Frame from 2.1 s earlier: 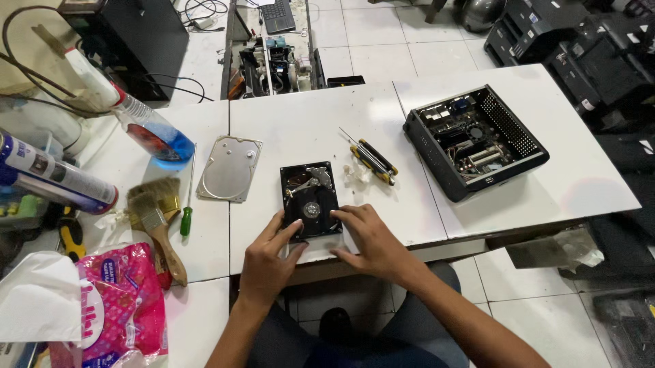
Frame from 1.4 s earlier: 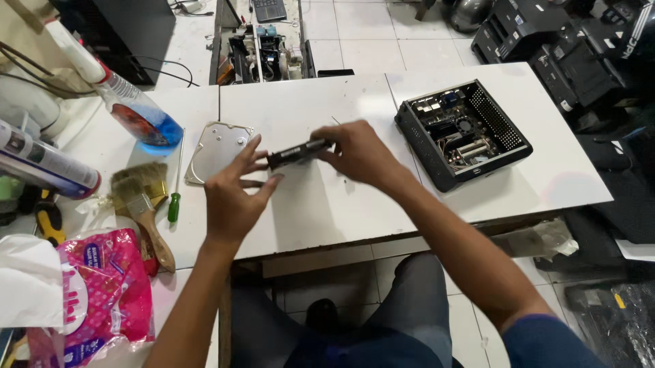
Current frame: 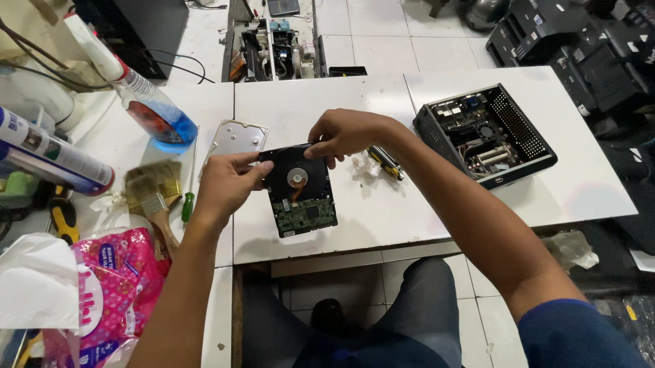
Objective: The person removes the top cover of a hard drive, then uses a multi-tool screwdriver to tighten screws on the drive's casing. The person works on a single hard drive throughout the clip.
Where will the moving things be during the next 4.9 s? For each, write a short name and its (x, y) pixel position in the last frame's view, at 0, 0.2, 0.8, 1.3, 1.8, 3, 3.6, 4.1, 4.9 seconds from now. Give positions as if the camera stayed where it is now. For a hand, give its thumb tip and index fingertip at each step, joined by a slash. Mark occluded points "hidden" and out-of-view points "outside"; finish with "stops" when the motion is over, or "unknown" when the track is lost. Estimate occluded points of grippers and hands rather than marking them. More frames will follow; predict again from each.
black hard drive body: (300, 190) (300, 185) (294, 203) (289, 180) (286, 181) (284, 171) stops
silver hard drive cover: (237, 143) (237, 143) (237, 143) (237, 143) (237, 143) (286, 154) (282, 166) (289, 179) (289, 179)
left hand: (270, 164)/(266, 153) (271, 161)/(265, 148) (270, 238)/(266, 222) (276, 230)/(279, 209) (240, 173)/(212, 147) (321, 205)/(306, 176) (265, 180)/(266, 184) (269, 187)/(267, 195) (266, 176)/(258, 177)
right hand: (308, 155)/(306, 156) (308, 151)/(306, 152) (312, 234)/(311, 220) (316, 216)/(308, 205) (319, 214)/(314, 198) (292, 140)/(291, 140) (302, 132)/(298, 128) (304, 147)/(310, 149) (297, 147)/(300, 141)

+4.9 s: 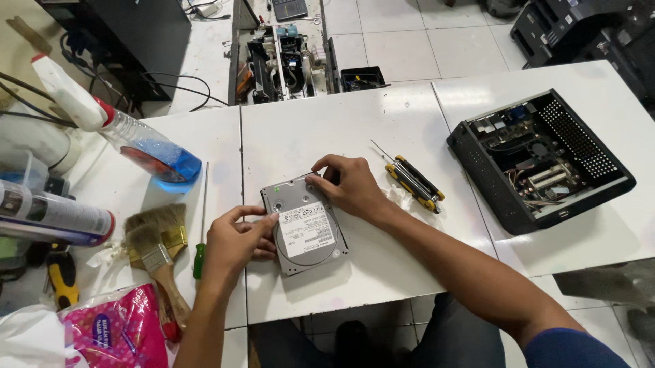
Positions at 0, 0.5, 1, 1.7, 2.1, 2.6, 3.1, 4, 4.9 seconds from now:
silver hard drive cover: (304, 224) (309, 220) (308, 219) (304, 226) (303, 228) (302, 232) stops
left hand: (277, 217)/(268, 215) (279, 218)/(273, 219) (279, 213)/(273, 217) (319, 281)/(285, 185) (315, 289)/(283, 186) (320, 270)/(293, 196) (314, 254)/(289, 196) (314, 254)/(289, 198) (327, 257)/(328, 228)
right hand: (311, 179)/(314, 171) (314, 175)/(316, 168) (315, 172)/(316, 165) (322, 172)/(314, 170) (316, 181)/(314, 175) (322, 186)/(317, 181) (308, 191)/(311, 182) (324, 190)/(322, 184) (379, 154)/(382, 138)

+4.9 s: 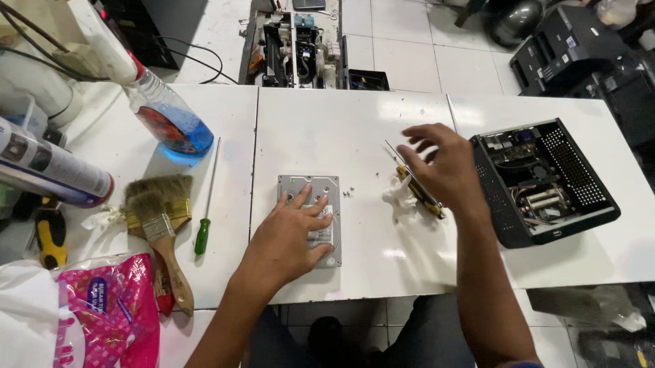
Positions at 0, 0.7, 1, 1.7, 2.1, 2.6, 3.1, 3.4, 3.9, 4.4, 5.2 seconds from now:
yellow and black folding multi-tool screwdriver: (421, 190) (438, 172) (441, 170) (344, 93) (329, 100) (330, 104) (331, 101) (330, 102) (344, 108) (342, 102) (341, 111)
small metal screw: hidden hidden hidden (281, 160) (283, 157) (285, 159) (283, 159) (284, 159) (298, 164) (294, 166) (284, 181)
left hand: (331, 248)/(334, 220) (369, 175)/(372, 166) (370, 167)/(373, 166) (274, 159)/(274, 153) (280, 166)/(282, 159) (280, 165)/(282, 159) (281, 166)/(281, 159) (281, 165)/(283, 159) (299, 171)/(298, 160) (293, 173)/(289, 152) (283, 186)/(282, 181)
right hand: (395, 153)/(400, 138) (435, 184)/(442, 167) (440, 184)/(446, 164) (335, 109)/(342, 74) (327, 118)/(334, 87) (329, 118)/(334, 89) (329, 113)/(335, 87) (329, 116)/(335, 88) (334, 109)/(363, 101) (329, 111)/(350, 91) (321, 131)/(346, 104)

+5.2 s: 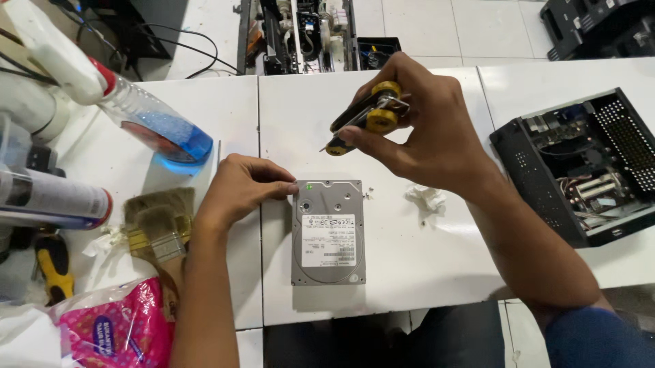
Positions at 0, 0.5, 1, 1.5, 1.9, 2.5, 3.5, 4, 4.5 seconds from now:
left hand: (297, 190)/(295, 183) (295, 193)/(293, 190) (292, 196)/(290, 187) (292, 196)/(291, 186) (289, 195)/(291, 186) (290, 189)/(291, 192) (289, 189)/(292, 188) (289, 191)/(292, 195) (282, 185)/(284, 193)
right hand: (339, 138)/(369, 102) (342, 140)/(375, 101) (345, 146)/(378, 103) (342, 153)/(375, 106) (339, 154)/(375, 107) (341, 150)/(371, 108) (339, 155)/(370, 110) stops

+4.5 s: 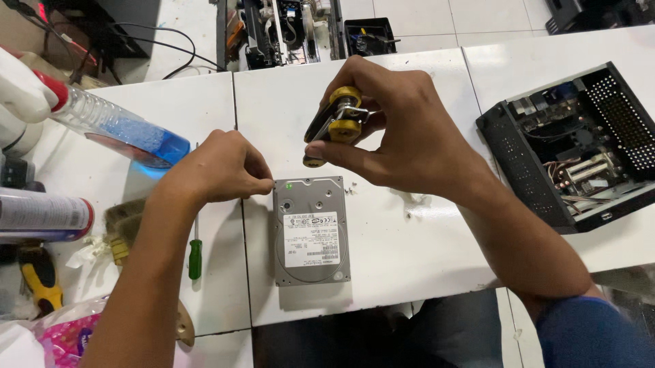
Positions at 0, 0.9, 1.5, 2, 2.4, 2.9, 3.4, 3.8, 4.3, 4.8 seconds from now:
yellow and black folding multi-tool screwdriver: (335, 123) (337, 124) (336, 124) (335, 119) (277, 111) (289, 114) (289, 124) (289, 125) stops
left hand: (262, 185)/(266, 192) (269, 182)/(265, 191) (273, 185)/(264, 186) (270, 169)/(269, 164) (277, 186)/(277, 174) (279, 186)/(278, 177) stops
right hand: (305, 159)/(327, 109) (304, 159)/(332, 111) (304, 161)/(330, 111) (307, 151)/(328, 100) (252, 125)/(269, 90) (268, 129)/(280, 95) (262, 147)/(275, 106) (262, 146)/(274, 106) (264, 148)/(275, 109) (264, 152)/(273, 112)

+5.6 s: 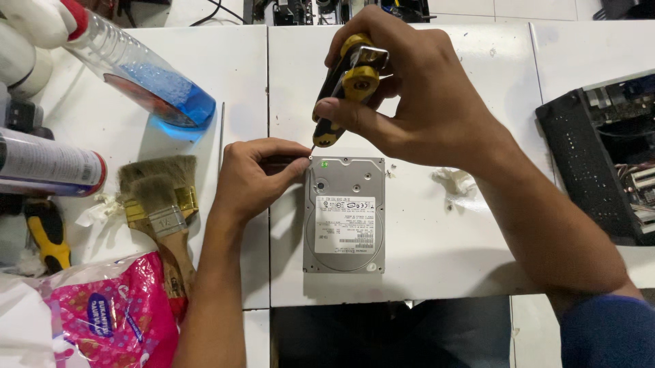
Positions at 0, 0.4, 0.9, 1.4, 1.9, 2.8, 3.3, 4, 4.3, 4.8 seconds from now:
yellow and black folding multi-tool screwdriver: (348, 88) (343, 95) (341, 96) (340, 97) (338, 98) (340, 101) (339, 109) (328, 102) (317, 106) (326, 112)
left hand: (308, 161)/(310, 152) (308, 159)/(310, 151) (308, 159)/(310, 153) (308, 161)/(310, 153) (310, 161)/(311, 154) (308, 160)/(310, 153) (309, 162)/(312, 151) (328, 148)/(321, 146) (328, 154)/(323, 142) (319, 160)/(318, 144)
right hand: (313, 116)/(336, 63) (312, 120)/(328, 69) (310, 122)/(326, 74) (311, 123)/(324, 72) (311, 126)/(324, 74) (310, 130)/(324, 81) (309, 128)/(315, 78) (307, 139)/(289, 20) (334, 109)/(287, 85) (329, 117)/(311, 89)

